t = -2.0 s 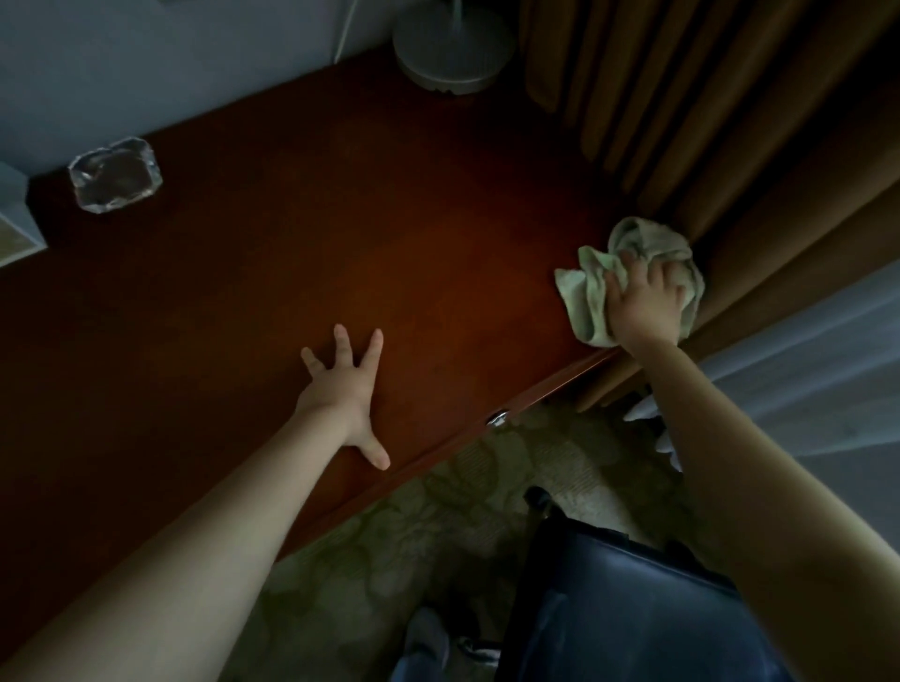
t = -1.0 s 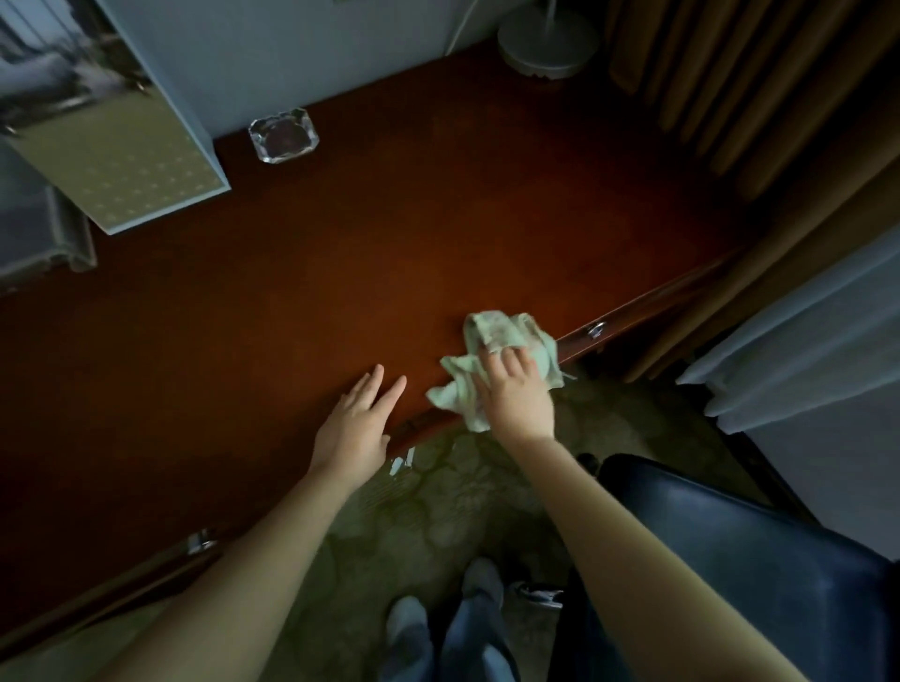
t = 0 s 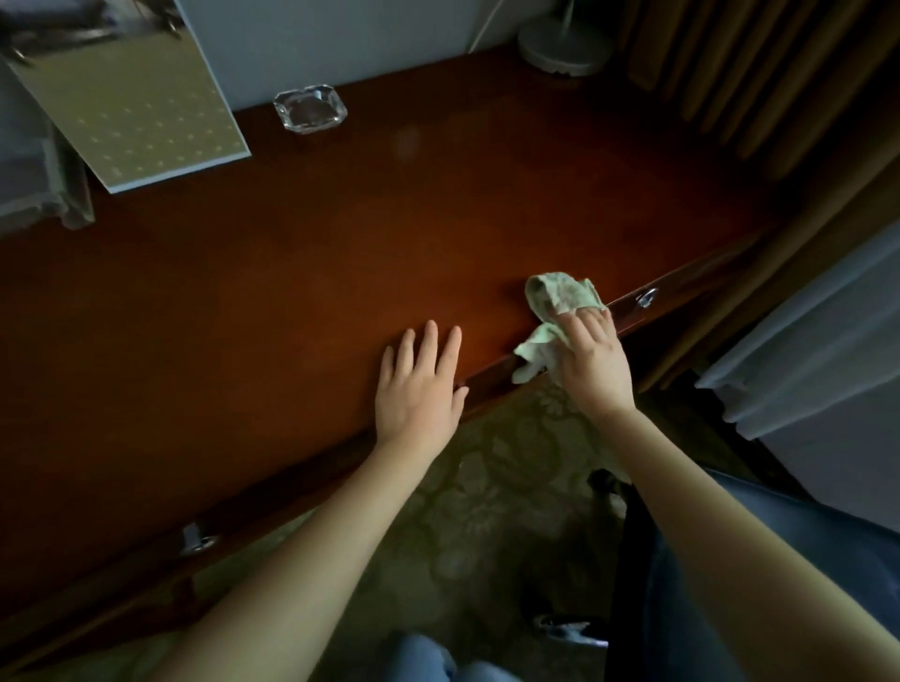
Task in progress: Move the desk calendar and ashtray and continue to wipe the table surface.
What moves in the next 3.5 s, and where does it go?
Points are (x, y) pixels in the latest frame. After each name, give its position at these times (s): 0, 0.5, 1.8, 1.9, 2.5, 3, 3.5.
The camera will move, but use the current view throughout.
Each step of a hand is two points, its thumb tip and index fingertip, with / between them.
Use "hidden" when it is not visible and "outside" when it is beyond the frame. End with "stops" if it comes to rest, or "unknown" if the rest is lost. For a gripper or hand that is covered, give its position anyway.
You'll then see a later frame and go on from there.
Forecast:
light green cleaning cloth: (557, 318) (564, 314) (598, 341) (552, 363) (631, 309) (560, 339) (540, 355)
left hand: (467, 379)/(451, 318) (486, 366)/(447, 318) (485, 355)/(470, 313) (481, 353)/(470, 312) (466, 351)/(467, 315) (462, 362)/(460, 333) (463, 375)/(457, 361)
right hand: (556, 339)/(562, 319) (560, 324)/(568, 308) (575, 329)/(606, 311) (517, 362)/(556, 333) (613, 301)/(627, 298) (547, 342)/(581, 326) (504, 367)/(543, 341)

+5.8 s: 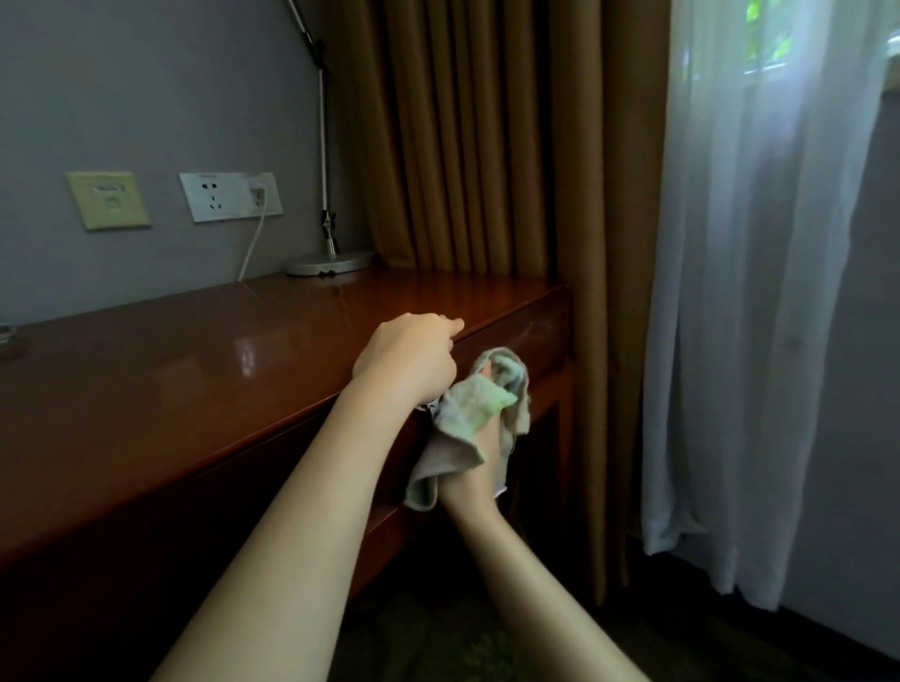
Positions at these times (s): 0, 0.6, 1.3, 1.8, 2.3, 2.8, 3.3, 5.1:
light green cleaning cloth: hidden hidden hidden (460, 441) (432, 486) (65, 551) (376, 358) hidden

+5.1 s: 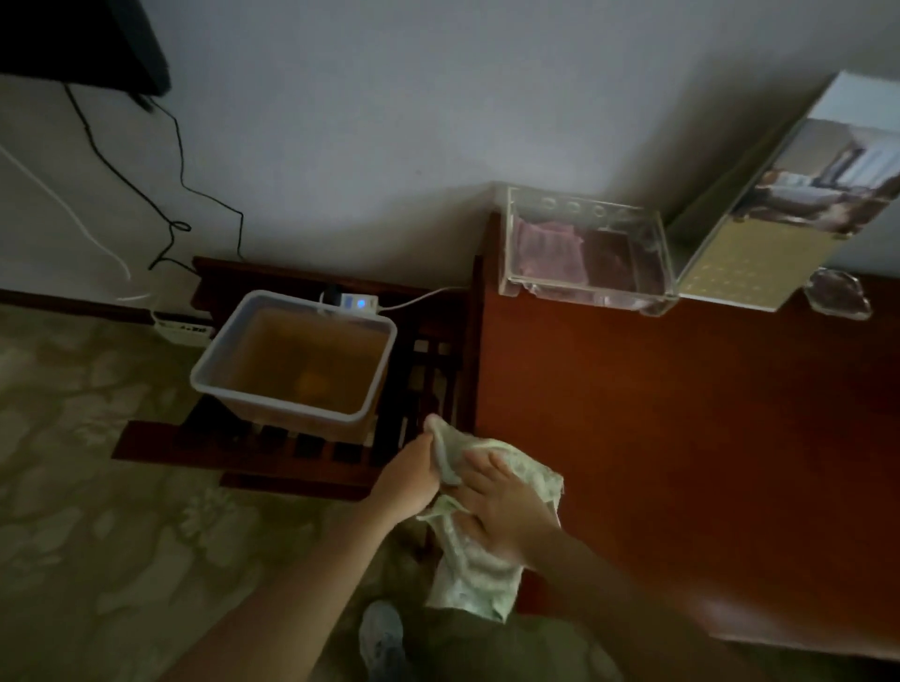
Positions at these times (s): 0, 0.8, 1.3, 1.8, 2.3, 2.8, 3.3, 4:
light green cleaning cloth: (488, 518) hidden hidden (469, 382) (473, 582) (473, 604) (474, 613) (447, 586)
left hand: (443, 453)/(444, 429) (445, 376)/(457, 369) (415, 370)/(428, 367) (408, 391)/(423, 388) (485, 460)/(471, 430) (505, 519)/(469, 479) (503, 519)/(475, 461) (462, 565)/(462, 506)

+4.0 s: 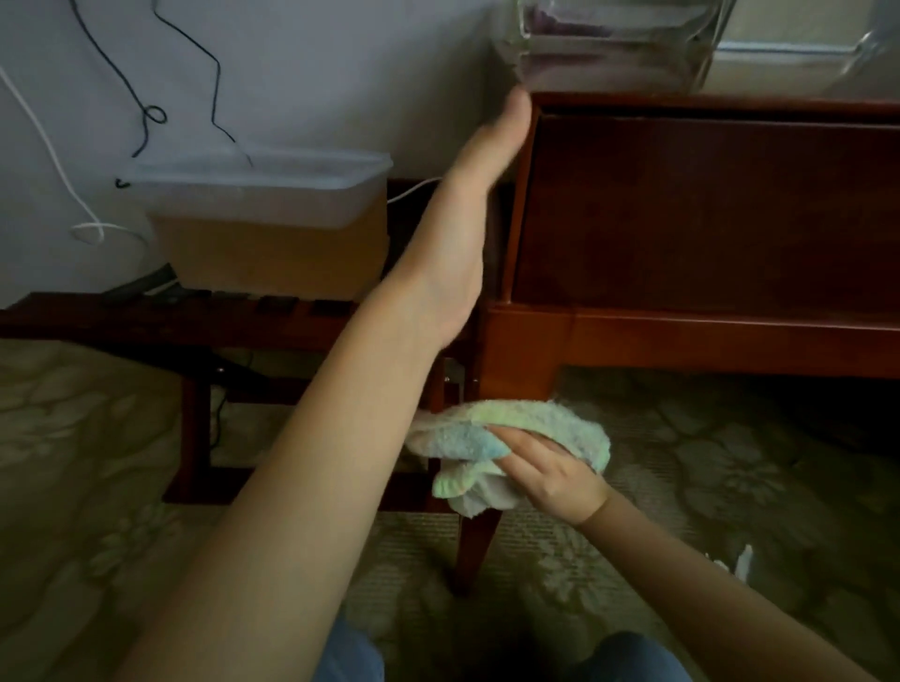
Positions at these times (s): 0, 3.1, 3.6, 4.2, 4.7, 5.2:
light green cleaning cloth: (503, 447) (399, 410) (476, 445) (471, 436) (457, 539) (509, 532)
left hand: (528, 116)/(510, 117) (396, 383)/(401, 389) (456, 405)/(479, 379) (451, 382)/(475, 379) (441, 488)/(457, 492) (429, 409)/(446, 425)

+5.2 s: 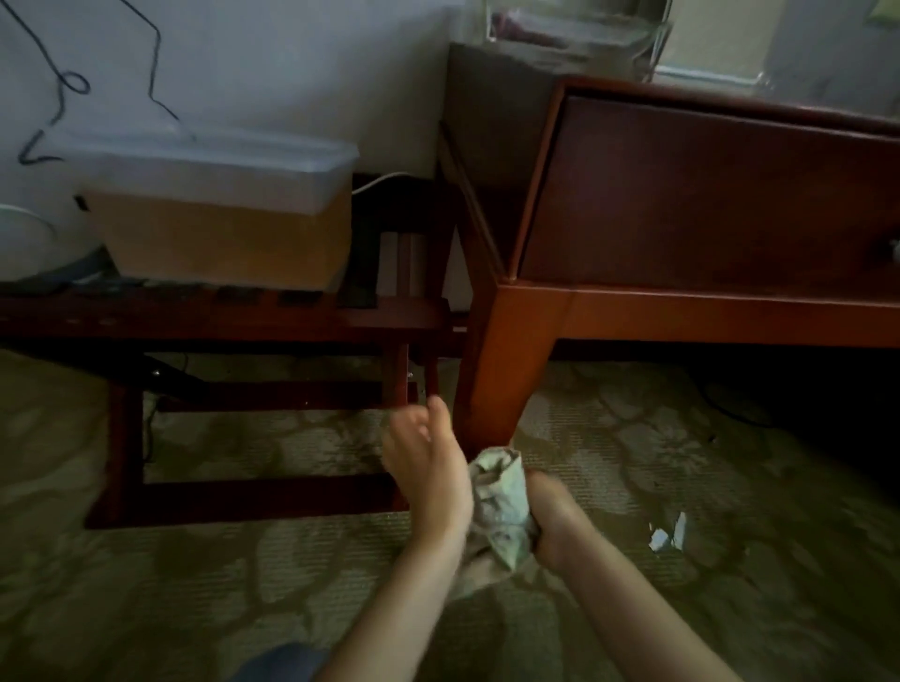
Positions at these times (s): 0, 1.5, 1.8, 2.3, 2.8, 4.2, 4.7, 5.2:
light green cleaning cloth: (498, 509) (574, 494) (850, 368) (648, 221) (732, 178) hidden hidden hidden
left hand: (423, 390)/(438, 406) (433, 342)/(465, 332) (435, 327)/(474, 335) (449, 150)/(442, 152) (616, 40)/(614, 50) outside unknown
right hand: (508, 467)/(480, 483) (618, 445)/(573, 461) outside/(871, 315) (599, 198)/(619, 213) (720, 51)/(716, 53) unknown

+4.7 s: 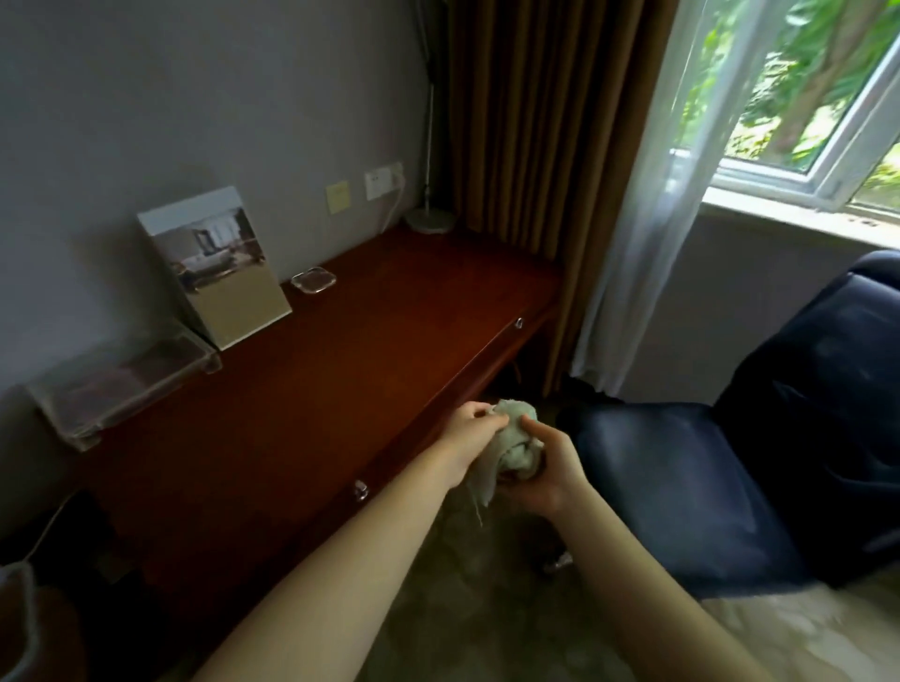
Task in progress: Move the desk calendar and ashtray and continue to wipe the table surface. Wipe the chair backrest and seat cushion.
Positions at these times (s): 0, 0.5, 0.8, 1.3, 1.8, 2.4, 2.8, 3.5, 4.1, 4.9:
light green cleaning cloth: (509, 443) (588, 367) (576, 359) (548, 339) (516, 365) (556, 330) (556, 330) (769, 363) outside outside
left hand: (507, 415)/(498, 408) (502, 355)/(497, 353) (482, 355)/(475, 355) (516, 305)/(509, 294) (549, 287)/(545, 274) (557, 282)/(555, 267) (556, 283)/(554, 268) (609, 295)/(600, 296) (827, 296)/(827, 306) outside
right hand: (515, 422)/(491, 428) (584, 354)/(573, 361) (578, 348)/(571, 355) (550, 335)/(549, 336) (511, 367)/(508, 361) (556, 328)/(550, 329) (553, 327)/(550, 329) (773, 365)/(770, 358) outside outside

